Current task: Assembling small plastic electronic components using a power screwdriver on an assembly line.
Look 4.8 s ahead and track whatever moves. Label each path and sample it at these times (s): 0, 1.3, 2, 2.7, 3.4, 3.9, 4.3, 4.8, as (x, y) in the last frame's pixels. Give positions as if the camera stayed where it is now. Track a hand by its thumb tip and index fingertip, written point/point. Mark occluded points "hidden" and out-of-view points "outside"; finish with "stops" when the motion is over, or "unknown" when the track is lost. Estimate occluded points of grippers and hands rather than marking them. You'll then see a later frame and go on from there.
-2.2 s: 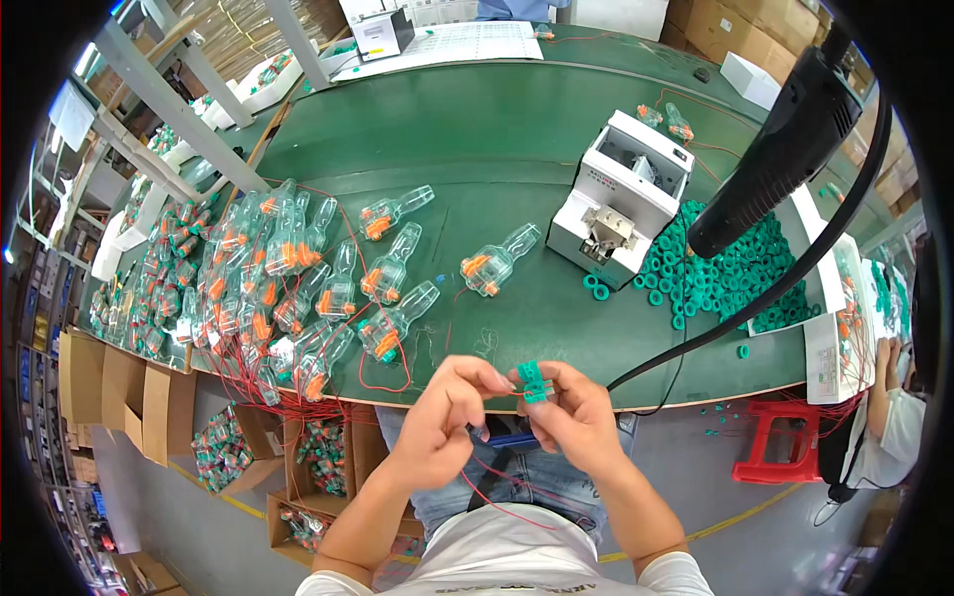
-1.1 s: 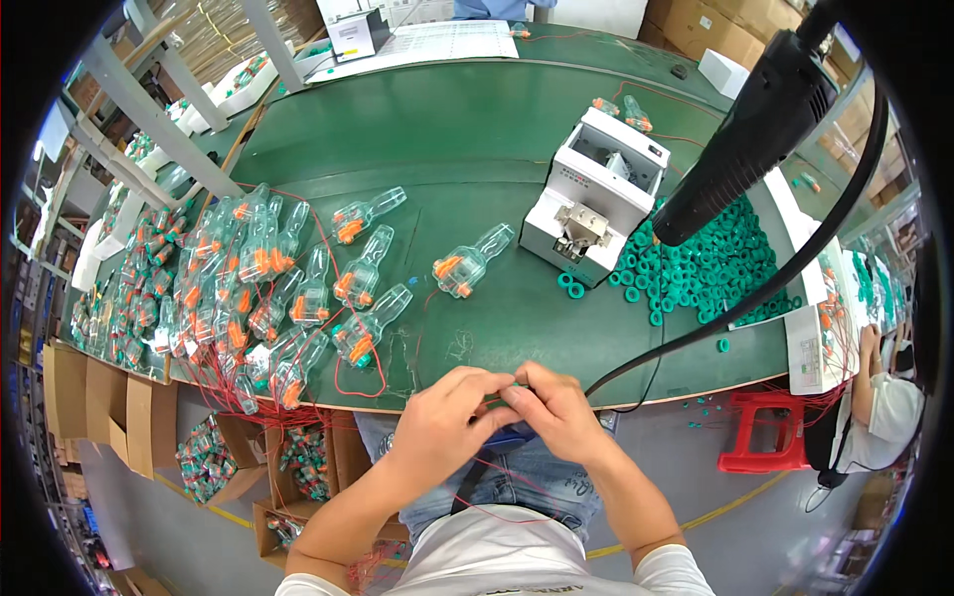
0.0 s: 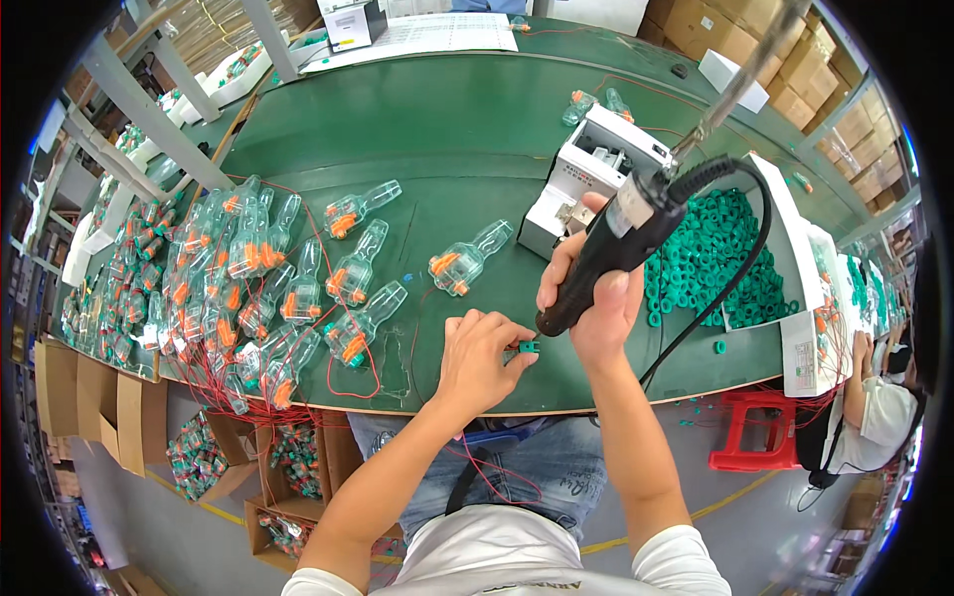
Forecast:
black power screwdriver: (614, 250) (731, 154) stops
green connector on red wire: (528, 347) hidden hidden hidden hidden (533, 559) (509, 485) (484, 404)
clear plastic housing with orange parts: (467, 259) (467, 259) (464, 318) (461, 436) (442, 446) (435, 468) (462, 397) (462, 379)
left hand: (532, 356)/(526, 340) (544, 418)/(540, 405) (420, 318)/(454, 295) (445, 452)/(441, 431) (444, 464)/(436, 442) (435, 493)/(423, 471) (458, 423)/(459, 377) (473, 407)/(477, 348)
right hand: (625, 281)/(586, 198) (558, 414)/(564, 418) (468, 423)/(481, 385) (489, 483)/(483, 477) (474, 490)/(475, 479) (476, 500)/(475, 490) (477, 447)/(486, 437) (495, 394)/(487, 380)

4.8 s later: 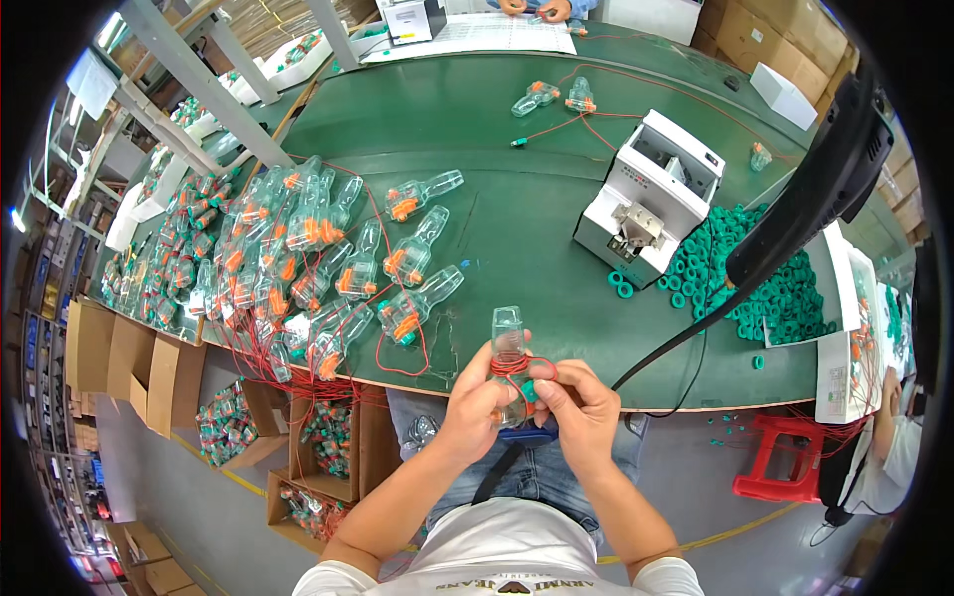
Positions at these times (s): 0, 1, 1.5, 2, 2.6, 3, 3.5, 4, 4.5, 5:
green connector on red wire: (528, 392) (496, 297) (545, 283) (471, 257) (455, 305) (459, 336) hidden hidden hidden hidden
clear plastic housing with orange parts: (510, 365) (505, 374) (518, 353) (500, 331) (495, 378) (494, 407) (375, 480) hidden hidden hidden
green plastic ring cap: (625, 289) (620, 293) (527, 414) (519, 381) hidden hidden hidden hidden hidden hidden
green plastic ring cap: (616, 279) (616, 279) (616, 279) (615, 280) (538, 418) (525, 449) hidden hidden hidden hidden
green connector on red wire: (519, 142) (519, 142) (519, 142) (519, 142) (519, 142) (519, 142) (519, 142) (519, 142) (409, 135) (218, 124)
left hand: (517, 394)/(527, 337) (501, 371)/(507, 352) (531, 358)/(519, 330) (492, 322)/(502, 295) (505, 371)/(518, 369) (509, 404)/(516, 403) (372, 470)/(376, 468) (408, 465)/(412, 462) (401, 146)/(387, 143) (199, 136)/(218, 116)
right hand: (540, 383)/(534, 368) (615, 303)/(627, 291) (522, 418)/(532, 383) (604, 293)/(620, 276) (539, 415)/(542, 396) (542, 449)/(527, 429) (574, 385)/(582, 370) (599, 346)/(605, 337) (602, 350)/(606, 347) (760, 223)/(847, 228)

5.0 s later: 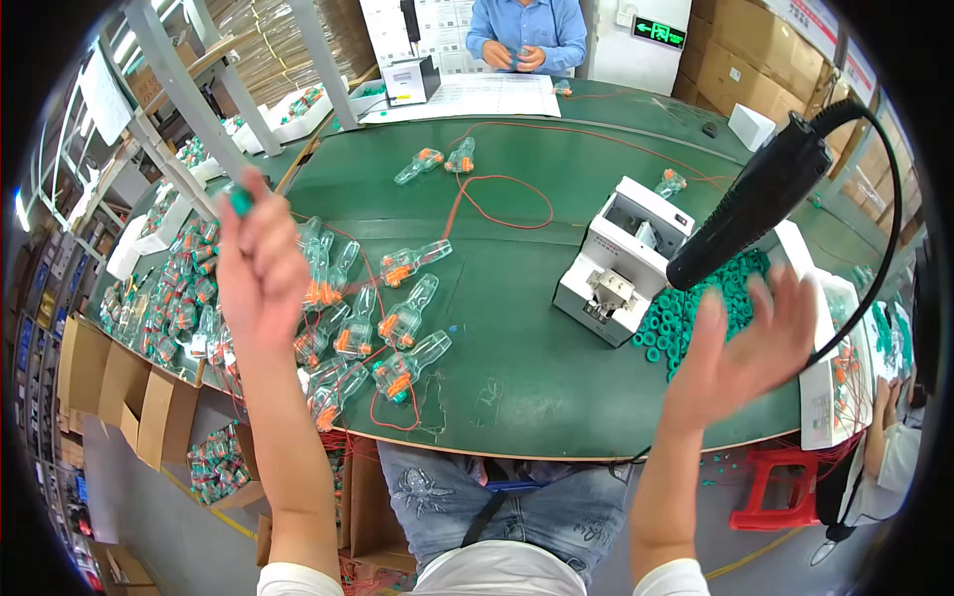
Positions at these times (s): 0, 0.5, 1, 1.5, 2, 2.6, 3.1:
black power screwdriver: (750, 203) (692, 215) (664, 289) (638, 351) (614, 364) (749, 136) (749, 136)
green connector on red wire: (238, 200) (539, 405) (541, 431) (551, 418) (549, 421) (621, 473) hidden
clear plastic housing with orange parts: (461, 156) (461, 156) (461, 156) (461, 156) (461, 156) (461, 156) (425, 187)
left hand: (216, 201)/(236, 187) (543, 399)/(539, 387) (541, 431)/(546, 413) (548, 431)/(542, 415) (546, 429)/(546, 409) (596, 489)/(604, 461) (462, 201)/(420, 194)
right hand: (711, 285)/(799, 274) (708, 218)/(689, 164) (680, 306)/(651, 234) (645, 400)/(611, 303) (609, 411)/(587, 318) (620, 476)/(620, 475) outside

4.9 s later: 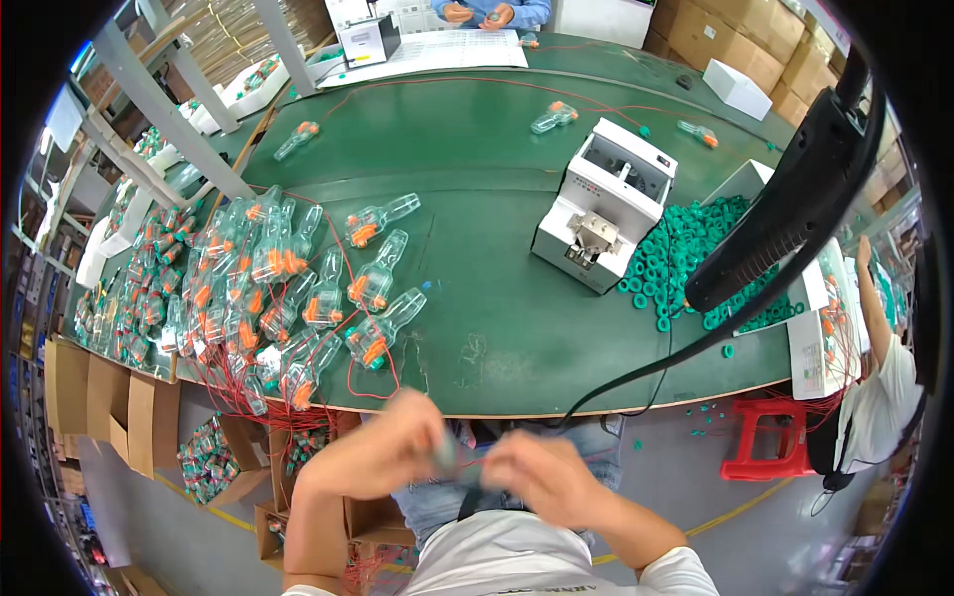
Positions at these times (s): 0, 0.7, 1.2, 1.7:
clear plastic housing with orange parts: (447, 451) (450, 469) (456, 403) (463, 366)
left hand: (427, 486)/(425, 463) (425, 478)/(411, 449) (453, 417)/(435, 383) (470, 388)/(459, 347)
right hand: (483, 470)/(481, 463) (464, 468)/(463, 461) (464, 457)/(476, 448) (482, 384)/(492, 390)

